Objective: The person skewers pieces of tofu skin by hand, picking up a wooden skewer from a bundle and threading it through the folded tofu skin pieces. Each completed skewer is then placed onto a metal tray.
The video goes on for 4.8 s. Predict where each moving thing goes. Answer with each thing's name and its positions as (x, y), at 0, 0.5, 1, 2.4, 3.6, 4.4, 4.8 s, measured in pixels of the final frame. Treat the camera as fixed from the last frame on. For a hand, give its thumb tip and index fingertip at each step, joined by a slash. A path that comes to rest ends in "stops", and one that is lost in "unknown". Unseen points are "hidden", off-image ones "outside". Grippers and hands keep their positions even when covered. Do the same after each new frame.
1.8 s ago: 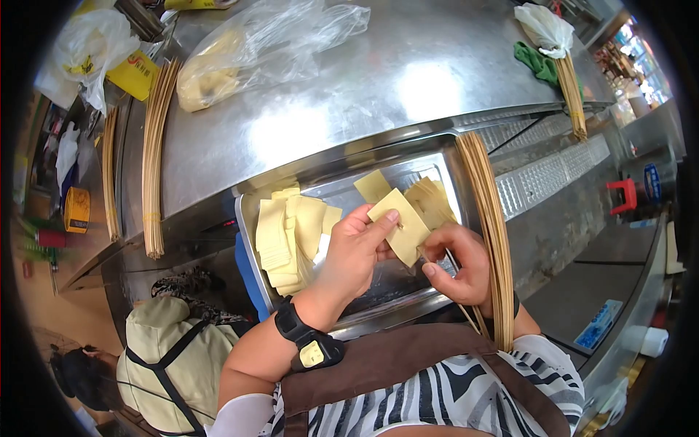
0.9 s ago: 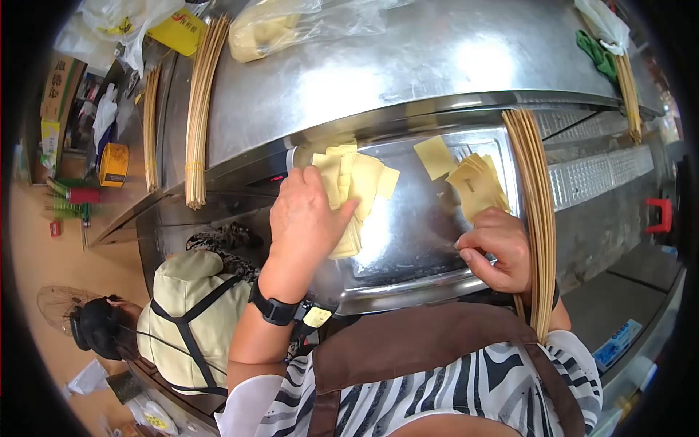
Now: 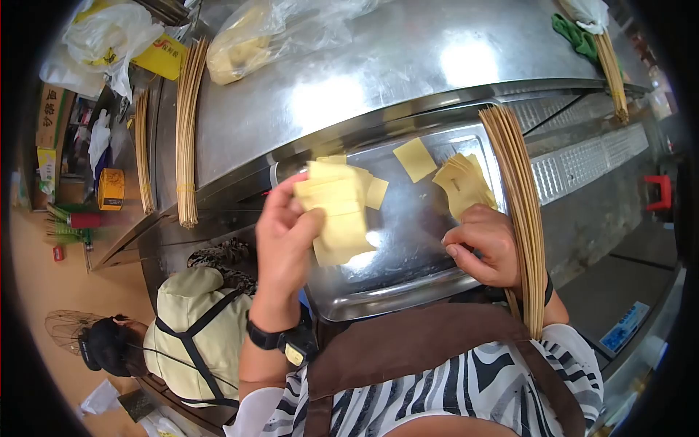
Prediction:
large bundle of wooden skewers: (523, 210) (532, 211) (528, 212) (512, 220) (532, 211) stops
stack of tofu skin squares: (336, 214) (405, 218) stops
tofu skin square: hidden hidden hidden (446, 194) (393, 146) (404, 150) (417, 166)
left hand: (318, 211)/(309, 176) (384, 200)/(384, 171) (400, 207)/(410, 183) (448, 152)/(457, 161) (384, 142)/(385, 130) (403, 160)/(393, 134) (406, 164)/(401, 139)
right hand: (454, 247)/(453, 246) (461, 246)/(460, 244) (458, 246)/(455, 244) (446, 254)/(446, 250) (467, 248)/(472, 254) (466, 244)/(470, 251) (470, 241)/(471, 252)

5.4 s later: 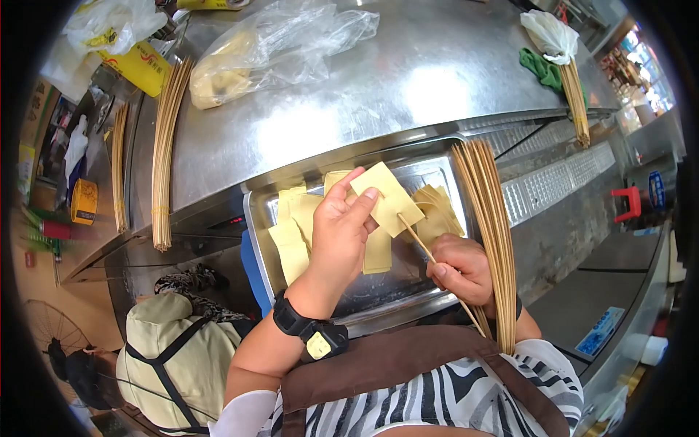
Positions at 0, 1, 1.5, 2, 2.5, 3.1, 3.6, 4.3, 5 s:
large bundle of wooden skewers: (491, 235) (502, 233) (509, 232) (504, 238) (493, 242) (502, 237) (497, 239) (490, 237) (488, 237)
tofu skin square: (388, 199) (411, 221) (435, 212) hidden hidden hidden hidden hidden hidden
wooden skewer: hidden hidden hidden hidden (471, 255) (443, 259) (439, 261) (432, 268) (428, 267)
left hand: (376, 189)/(376, 172) (396, 200)/(409, 198) (417, 196)/(415, 191) (427, 199)/(413, 182) (443, 194)/(440, 198) (370, 267)/(379, 252) (370, 268)/(374, 264) (342, 191)/(346, 183) (352, 190)/(330, 170)
right hand: (435, 268)/(436, 275) (439, 265)/(443, 259) (445, 295)/(435, 287) (438, 295)/(430, 293) (431, 274)/(423, 270) (438, 267)/(441, 274) (434, 269)/(438, 274) (428, 278)/(432, 283) (426, 278)/(428, 284)

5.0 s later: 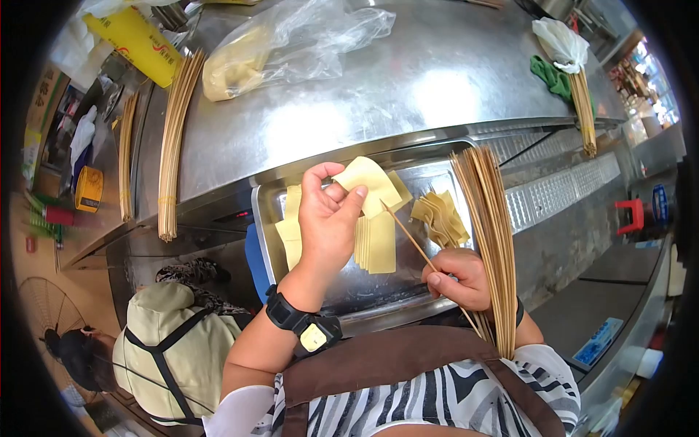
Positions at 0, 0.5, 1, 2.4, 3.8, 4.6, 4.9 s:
large bundle of wooden skewers: (494, 240) (493, 239) (493, 239) (502, 237) (518, 241) (508, 241) (504, 238)
tofu skin square: (368, 186) (383, 193) (402, 213) (422, 227) (455, 215) stops
wooden skewer: hidden hidden hidden hidden (462, 257) (447, 259) (445, 260)
left hand: (362, 188)/(341, 167) (378, 197)/(358, 170) (392, 207)/(391, 190) (424, 237)/(423, 212) (437, 212)/(434, 213) (373, 270)/(375, 268) (378, 263)/(381, 260)
right hand: (431, 278)/(432, 284) (433, 273)/(430, 282) (435, 270)/(431, 281) (439, 266)/(442, 277) (465, 253)/(444, 259) (444, 265)/(443, 271) (443, 265)/(440, 272)

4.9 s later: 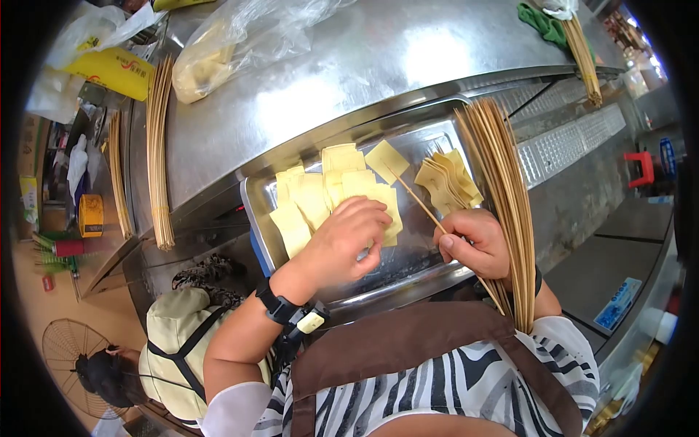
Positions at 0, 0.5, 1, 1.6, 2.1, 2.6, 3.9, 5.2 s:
large bundle of wooden skewers: (510, 203) (500, 207) (501, 209) (499, 208) (499, 207) (500, 207) (501, 204) (524, 202)
tofu skin square: (382, 210) (346, 162) (353, 174) (351, 176) (345, 163) (357, 164) (389, 178) (439, 185)
wooden skewer: (447, 233) (435, 244) (434, 243) (433, 244) (434, 243) (438, 241) (441, 237) hidden
left hand: (377, 241)/(379, 238) (321, 169)/(339, 163) (321, 163)/(346, 151) (342, 167)/(355, 153) (333, 154)/(346, 139) (360, 167)/(344, 139) (373, 175)/(371, 160) (432, 183)/(411, 162)
right hand: (445, 239)/(443, 246) (433, 252)/(436, 255) (434, 249)/(434, 255) (433, 251)/(433, 257) (432, 252)/(438, 258) (437, 245)/(440, 255) (436, 244)/(441, 251) (451, 265)/(446, 265)

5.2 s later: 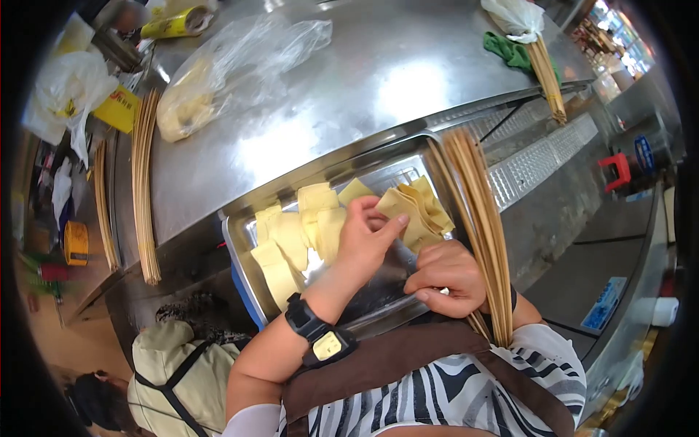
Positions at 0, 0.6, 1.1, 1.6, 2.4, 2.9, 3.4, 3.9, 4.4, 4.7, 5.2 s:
large bundle of wooden skewers: (486, 227) (473, 233) (471, 234) (484, 227) (482, 231) (473, 232) (468, 232) stops
tofu skin square: hidden hidden hidden hidden hidden (320, 214) (316, 209) (324, 217) (347, 219) (364, 233) (346, 216)
wooden skewer: hidden (450, 236) (431, 252) (418, 259) (416, 264) (409, 268) (405, 273) (405, 270) stops
left hand: (401, 217)/(381, 198) (427, 185)/(424, 191) (397, 196)/(393, 208) (344, 278)/(353, 263) (351, 266)/(352, 265) (300, 198)/(318, 190) (311, 191)/(318, 181) (331, 205)/(335, 189) (340, 209)/(341, 192) (356, 222)/(359, 205) (334, 208)/(336, 196)
right hand: (421, 291)/(416, 291) (406, 291)/(402, 291) (404, 279)/(402, 273) (416, 270)/(419, 275) (414, 270)/(418, 278) (407, 279)/(413, 282) (402, 284)/(415, 287) (402, 279)/(413, 283) (403, 278)/(414, 283) (405, 275)/(413, 281) (406, 272)/(413, 281)

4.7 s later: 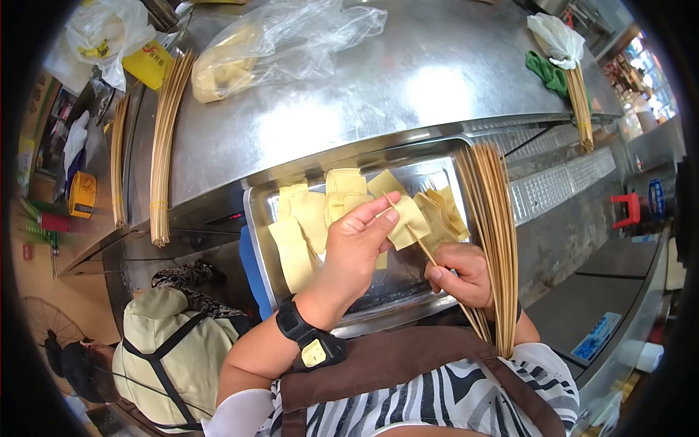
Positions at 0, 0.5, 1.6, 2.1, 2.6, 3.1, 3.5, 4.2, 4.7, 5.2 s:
large bundle of wooden skewers: (494, 238) (492, 238) (509, 236) (512, 236) (496, 241) (518, 237) (505, 238) (506, 239) (495, 240) (496, 240)
tofu skin square: (404, 222) (390, 202) (410, 230) (427, 216) (430, 222) stops
tofu skin square: hidden hidden hidden hidden hidden hidden hidden (380, 231) (351, 195) (364, 189)
wooden skewer: (435, 264) (433, 264) (450, 276) hidden hidden hidden hidden hidden hidden hidden
wooden skewer: hidden hidden hidden hidden (476, 244) (450, 261) (439, 266) (440, 266) (430, 270) (432, 271)
left hand: (390, 212)/(394, 195) (371, 194)/(373, 183) (422, 239)/(421, 214) (433, 219)/(424, 204) (457, 191)/(456, 194) (422, 214)/(417, 217) (362, 266)/(373, 255) (369, 233)/(368, 233) (346, 184)/(356, 176) (354, 181)/(363, 168)
right hand: (430, 272)/(435, 279) (431, 269)/(435, 279) (435, 267)/(452, 248) (445, 288)/(441, 279) (424, 286)/(420, 284) (459, 264)/(445, 268) (436, 273)/(442, 275) (437, 274)/(439, 276) (428, 280)/(431, 280) (428, 279)/(433, 280)

